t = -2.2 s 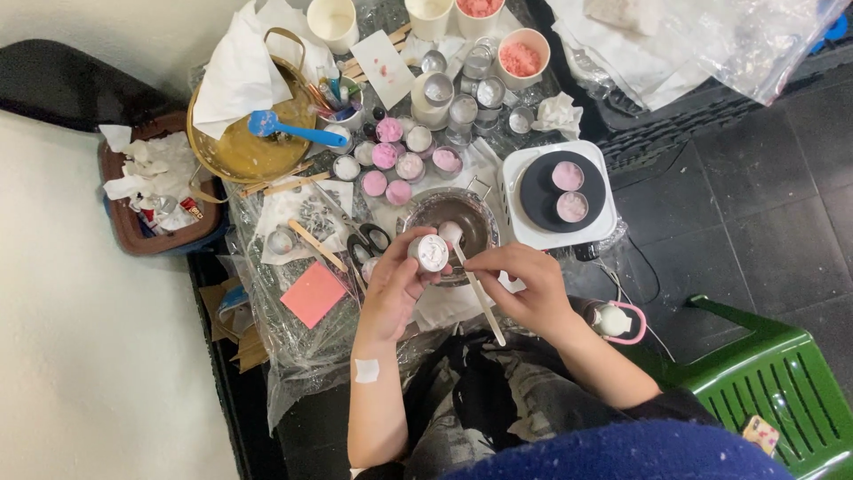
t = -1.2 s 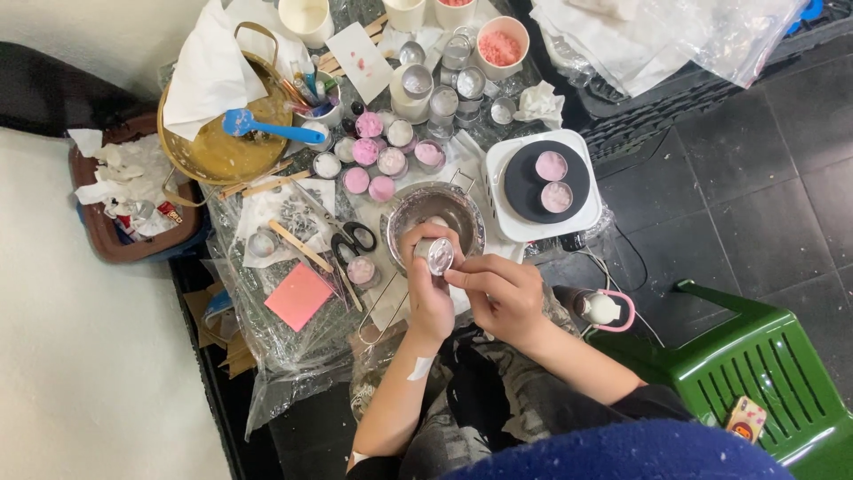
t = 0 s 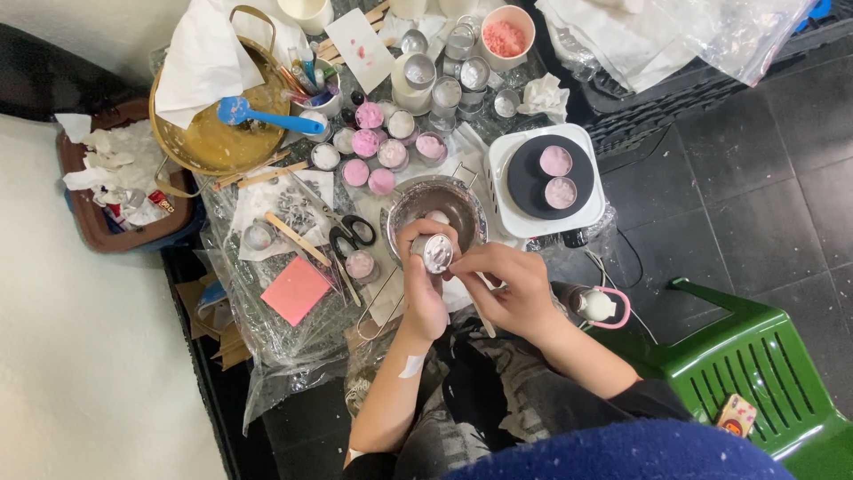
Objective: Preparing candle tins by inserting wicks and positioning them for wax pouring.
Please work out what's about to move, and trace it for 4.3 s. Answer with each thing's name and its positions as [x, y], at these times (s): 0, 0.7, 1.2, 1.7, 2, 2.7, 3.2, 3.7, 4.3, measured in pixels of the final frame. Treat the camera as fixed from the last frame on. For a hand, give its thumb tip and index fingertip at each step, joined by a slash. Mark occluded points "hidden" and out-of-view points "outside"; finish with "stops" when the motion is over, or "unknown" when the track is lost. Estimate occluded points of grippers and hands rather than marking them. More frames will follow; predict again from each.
metal tealight tin with pink wax: [435, 252] [436, 258] [435, 258] [440, 264] [441, 262] [452, 263] [425, 256] stops
left hand: [412, 256]/[435, 229] [417, 270]/[432, 238] [416, 271]/[429, 239] [427, 273]/[436, 244] [420, 269]/[438, 241] [441, 273]/[450, 244] [403, 263]/[421, 236] [409, 272]/[422, 242] [422, 270]/[404, 245]
right hand: [461, 268]/[461, 261] [457, 273]/[450, 273] [460, 278]/[457, 271] [461, 273]/[459, 270] [466, 281]/[459, 275] [467, 270]/[465, 269] [488, 237]/[468, 211] [476, 259]/[448, 232] [468, 246]/[467, 231]

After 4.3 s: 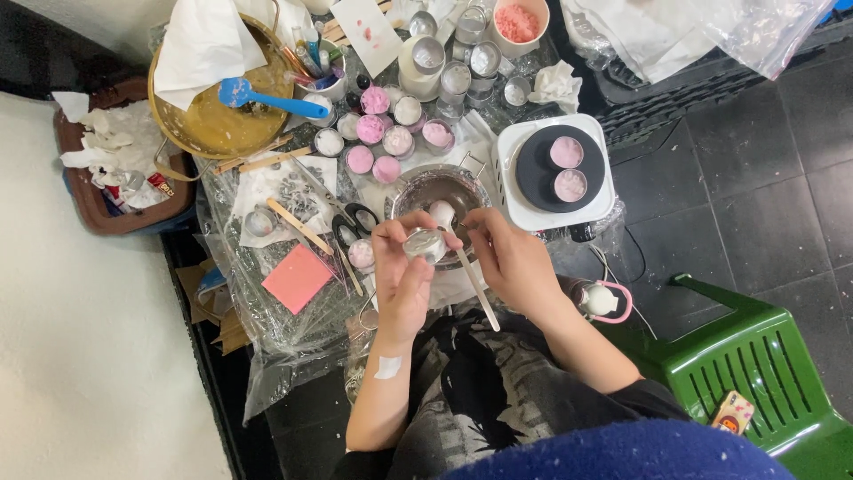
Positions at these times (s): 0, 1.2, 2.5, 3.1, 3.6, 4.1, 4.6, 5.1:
metal tealight tin with pink wax: [424, 245] [442, 259] [444, 275] [442, 270] [434, 276] [417, 268] [407, 250] [420, 251]
left hand: [425, 260]/[407, 234] [459, 269]/[446, 238] [463, 278]/[456, 262] [460, 277]/[453, 253] [457, 282]/[434, 240] [439, 272]/[413, 225] [406, 258]/[407, 224] [436, 267]/[417, 228]
right hand: [472, 235]/[472, 220] [474, 264]/[465, 256] [477, 270]/[472, 266] [472, 272]/[472, 265] [468, 277]/[469, 273] [462, 269]/[465, 264] [453, 232]/[454, 227] [458, 229]/[451, 216]

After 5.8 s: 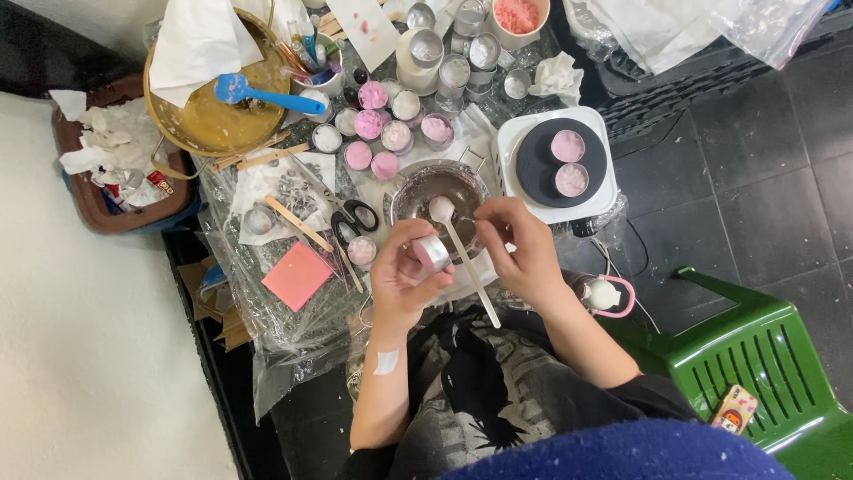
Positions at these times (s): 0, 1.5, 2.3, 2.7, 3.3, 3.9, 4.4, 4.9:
left hand: [451, 280]/[429, 231] [442, 262]/[414, 215] [443, 264]/[433, 241] [443, 264]/[433, 248] [431, 262]/[429, 247] [449, 252]/[400, 225] [451, 250]/[413, 216] [449, 263]/[419, 222]
right hand: [478, 226]/[477, 208] [468, 232]/[463, 207] [459, 261]/[452, 254] [457, 263]/[450, 259] [457, 262]/[452, 258] [477, 231]/[474, 226] [459, 227]/[465, 219] [467, 228]/[466, 208]

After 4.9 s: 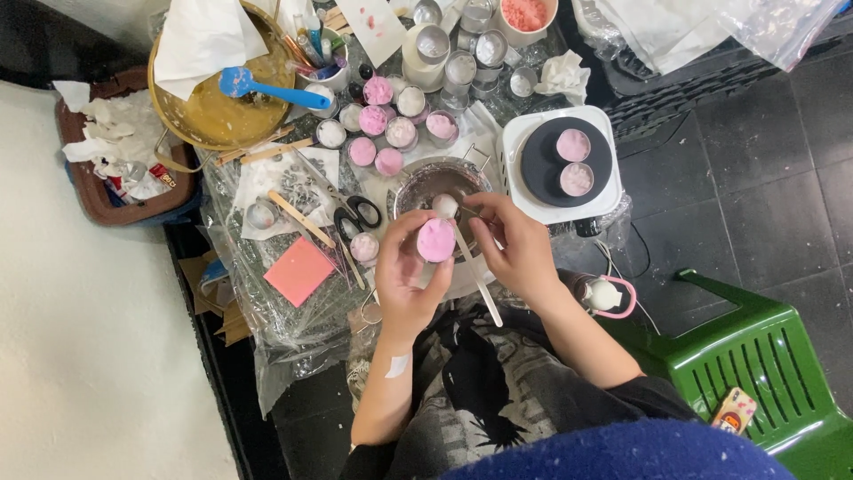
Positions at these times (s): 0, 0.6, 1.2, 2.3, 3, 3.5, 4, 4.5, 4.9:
metal tealight tin with pink wax: [436, 240] [447, 252] [442, 259] [441, 261] [437, 252] [424, 243] [432, 252] [439, 259] [441, 263]
left hand: [451, 260]/[422, 218] [467, 266]/[436, 234] [435, 280]/[446, 232] [433, 273]/[447, 237] [424, 254]/[448, 233] [399, 234]/[435, 225] [415, 248]/[432, 234] [421, 254]/[441, 241] [422, 249]/[446, 249]
right hand: [469, 225]/[469, 204] [479, 247]/[470, 235] [474, 255]/[471, 243] [467, 251]/[461, 245] [469, 248]/[461, 243] [472, 230]/[469, 223] [462, 249]/[453, 243] [463, 244]/[459, 243] [471, 247]/[464, 248]

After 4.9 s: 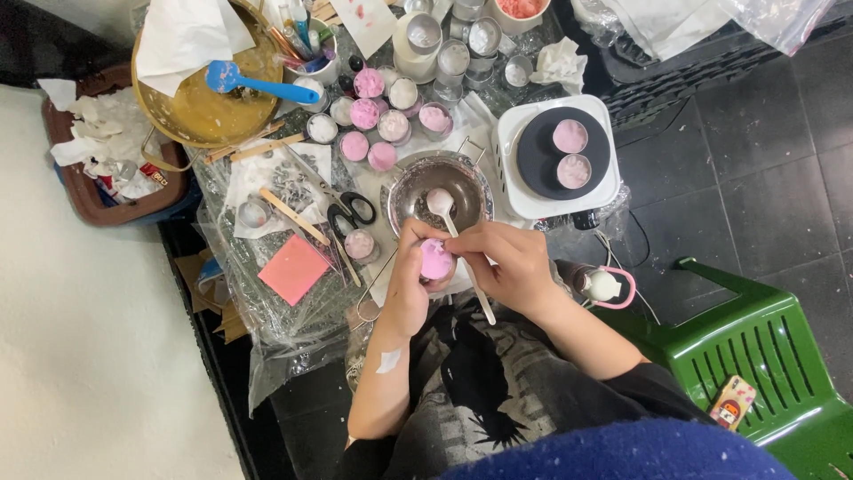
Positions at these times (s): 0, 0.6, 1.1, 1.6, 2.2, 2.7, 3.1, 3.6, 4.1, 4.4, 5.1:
metal tealight tin with pink wax: [435, 259] [439, 259] [444, 253] [441, 239] [427, 237] [433, 242] [437, 238] [433, 248] [421, 248] [422, 247] [428, 234]
left hand: [415, 246]/[440, 245] [421, 244]/[448, 247] [424, 242]/[448, 236] [430, 241]/[439, 219] [410, 235]/[421, 220] [430, 255]/[437, 220] [434, 256]/[442, 215] [424, 251]/[432, 224] [411, 250]/[420, 224] [404, 252]/[415, 220] [421, 246]/[416, 200]
right hand: [464, 242]/[457, 244] [463, 247]/[455, 243] [456, 241]/[458, 238] [457, 237]/[457, 230] [459, 227]/[458, 217] [455, 245]/[449, 233] [461, 240]/[458, 227] [455, 247]/[445, 239] [438, 249]/[439, 242] [446, 246]/[445, 239] [457, 239]/[453, 226]

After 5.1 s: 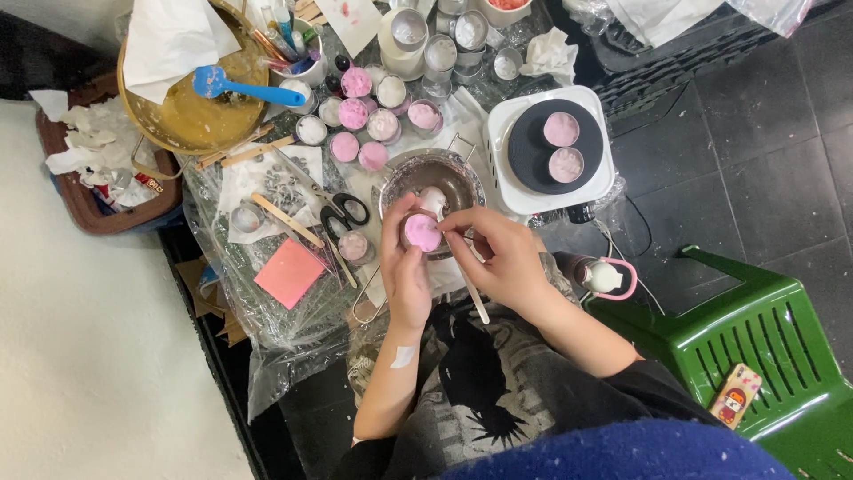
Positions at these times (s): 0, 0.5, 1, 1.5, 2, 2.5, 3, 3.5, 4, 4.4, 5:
metal tealight tin with pink wax: [421, 232] [415, 234] [423, 231] [428, 222] [413, 239] [410, 237] [423, 249] stops
left hand: [414, 245]/[408, 197] [394, 229]/[398, 195] [396, 224]/[420, 196] [396, 253]/[390, 262] [377, 226]/[414, 220] [377, 226]/[414, 218] [397, 238]/[428, 232] [381, 234]/[423, 235] [387, 236]/[417, 226] [394, 240]/[416, 227] [392, 239]/[422, 233]
right hand: [450, 236]/[446, 224] [439, 243]/[434, 231] [432, 237]/[436, 202] [439, 226]/[442, 200] [432, 243]/[433, 225] [441, 244]/[438, 239] [443, 251]/[451, 250] [441, 254]/[441, 249] [450, 247]/[453, 245] [446, 247]/[453, 248] [444, 249]/[446, 248]

